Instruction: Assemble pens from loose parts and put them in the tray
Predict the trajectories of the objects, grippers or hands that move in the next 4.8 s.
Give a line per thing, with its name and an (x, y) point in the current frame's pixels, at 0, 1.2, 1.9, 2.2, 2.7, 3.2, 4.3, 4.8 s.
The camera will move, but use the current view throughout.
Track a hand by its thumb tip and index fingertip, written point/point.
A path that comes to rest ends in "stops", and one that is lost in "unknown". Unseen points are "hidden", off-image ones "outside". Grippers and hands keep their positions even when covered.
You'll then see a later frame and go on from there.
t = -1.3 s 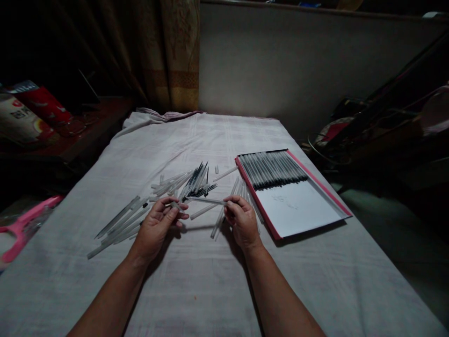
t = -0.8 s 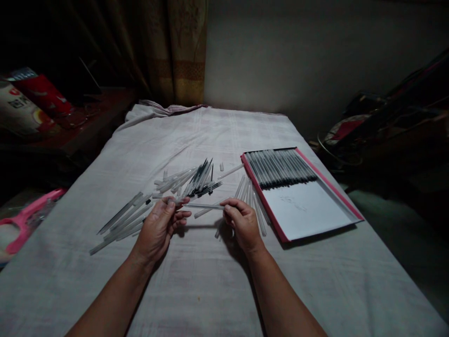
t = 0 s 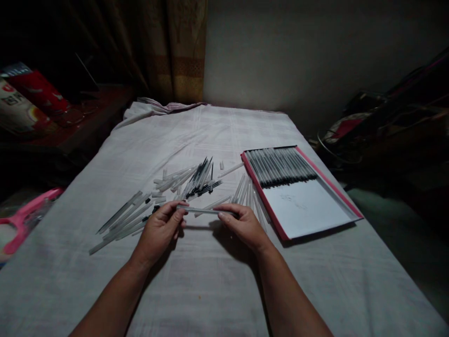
translucent pen with black end: (201, 211) (293, 154) (296, 160) hidden hidden hidden hidden hidden
translucent pen barrel: (210, 208) (210, 208) (210, 208) (210, 208) (202, 213) (188, 206) (139, 199) (162, 211)
thin black ink refill: hidden hidden hidden hidden hidden hidden (187, 197) (213, 186)
clear pen cap: (182, 208) (280, 144) hidden hidden hidden hidden hidden hidden
left hand: (188, 208)/(186, 207) (183, 206)/(184, 199) (178, 204)/(181, 198) (153, 193)/(166, 190) (177, 221)/(173, 227) (174, 218)/(176, 204) (148, 205)/(150, 196) (166, 216)/(170, 210)
right hand: (217, 216)/(211, 213) (301, 162)/(298, 164) (294, 167)/(291, 167) (247, 178)/(241, 176) (209, 212)/(205, 209) (197, 201)/(193, 198) (187, 213)/(186, 213) (203, 195)/(205, 196)

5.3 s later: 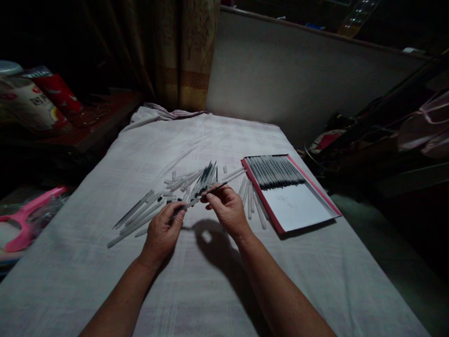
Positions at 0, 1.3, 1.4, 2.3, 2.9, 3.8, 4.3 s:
translucent pen barrel: (185, 205) (183, 202) (186, 204) (200, 211) (201, 213) stops
thin black ink refill: (209, 191) (186, 202) hidden hidden hidden hidden hidden
small black end plug: hidden (197, 201) (202, 199) (213, 209) (214, 212) stops
left hand: (183, 212)/(186, 206) (179, 209)/(183, 203) (182, 211)/(186, 204) (191, 219)/(196, 211) (193, 220)/(199, 213) stops
right hand: (205, 194)/(207, 194) (197, 205)/(193, 200) (203, 203)/(198, 201) (214, 211)/(211, 208) (215, 211)/(212, 216) (217, 213)/(214, 217) (215, 216)/(213, 219)

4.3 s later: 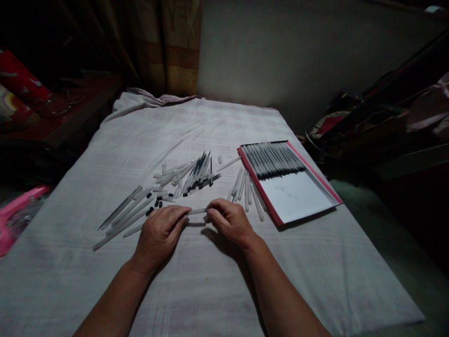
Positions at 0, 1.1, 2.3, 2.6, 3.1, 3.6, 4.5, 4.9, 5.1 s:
translucent pen barrel: (194, 212) (195, 212) (221, 189) (220, 189) (211, 197) (210, 199) (204, 204) (200, 209) (200, 209)
clear pen cap: hidden hidden hidden hidden (168, 198) (180, 205) (184, 205) (185, 209) (186, 210)
left hand: (186, 217)/(191, 210) (187, 218)/(191, 211) (196, 213)/(198, 194) (163, 202)/(167, 194) (173, 200)/(170, 197) (184, 207)/(184, 201) (186, 210)/(186, 205) (185, 213)/(186, 210) (185, 213)/(186, 210)
right hand: (208, 211)/(207, 214) (209, 211)/(207, 216) (238, 188)/(235, 189) (236, 190)/(235, 189) (232, 195)/(226, 195) (231, 196)/(226, 197) (223, 199)/(219, 201) (215, 210)/(212, 215) (213, 210)/(211, 216)

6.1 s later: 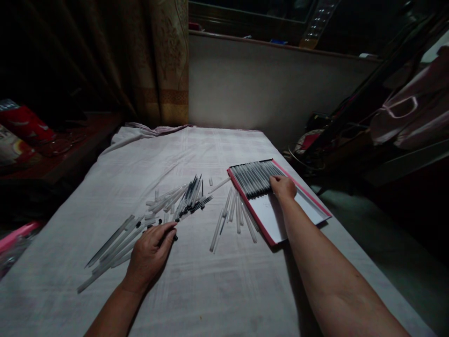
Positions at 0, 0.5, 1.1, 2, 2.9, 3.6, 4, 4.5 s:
translucent pen barrel: (216, 234) (216, 234) (217, 233) (173, 235) (175, 234) (158, 225) (166, 229) (183, 238)
thin black ink refill: hidden hidden hidden hidden (210, 214) (161, 221) hidden hidden
small black end plug: (176, 238) (176, 238) (176, 238) (176, 238) (176, 238) (176, 238) (179, 234) (206, 228)
left hand: (174, 232)/(175, 225) (169, 232)/(173, 225) (161, 230)/(166, 224) (169, 237)/(173, 233) (173, 239)/(175, 234) (156, 232)/(157, 226) (164, 235)/(164, 229) (180, 245)/(182, 238)
right hand: (271, 178)/(272, 178) (271, 177)/(270, 174) (221, 229)/(215, 228) (189, 238)/(186, 236) (219, 205)/(225, 196) (190, 226)/(184, 218) (180, 238)/(179, 238) (206, 226)/(208, 226)

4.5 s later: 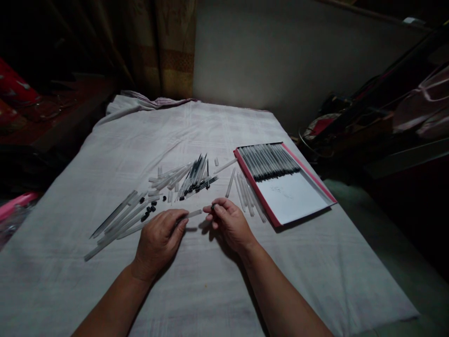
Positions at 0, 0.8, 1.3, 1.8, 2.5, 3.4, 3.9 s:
small black end plug: (213, 207) (206, 212) (205, 213) (205, 214) (205, 214) (205, 215) hidden
right hand: (214, 205)/(214, 205) (205, 215)/(207, 211) (207, 217)/(205, 215) (207, 217)/(205, 216) (207, 220)/(203, 212) (208, 219)/(204, 212) (209, 216)/(205, 221)

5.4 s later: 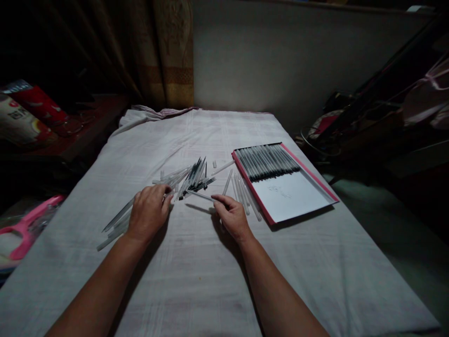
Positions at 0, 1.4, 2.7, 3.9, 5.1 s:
translucent pen barrel: (204, 197) (196, 206) (260, 156) hidden hidden
translucent pen barrel: (227, 183) (227, 183) (227, 183) (225, 185) (190, 201)
clear pen cap: (168, 194) (181, 203) (249, 146) hidden hidden
left hand: (171, 196)/(172, 192) (184, 202)/(184, 201) (178, 200)/(178, 201) (173, 197)/(176, 206) (186, 209)/(190, 202)
right hand: (215, 202)/(210, 198) (210, 209)/(206, 209) (268, 162)/(266, 165) (228, 177)/(228, 178) (211, 183)/(203, 182)

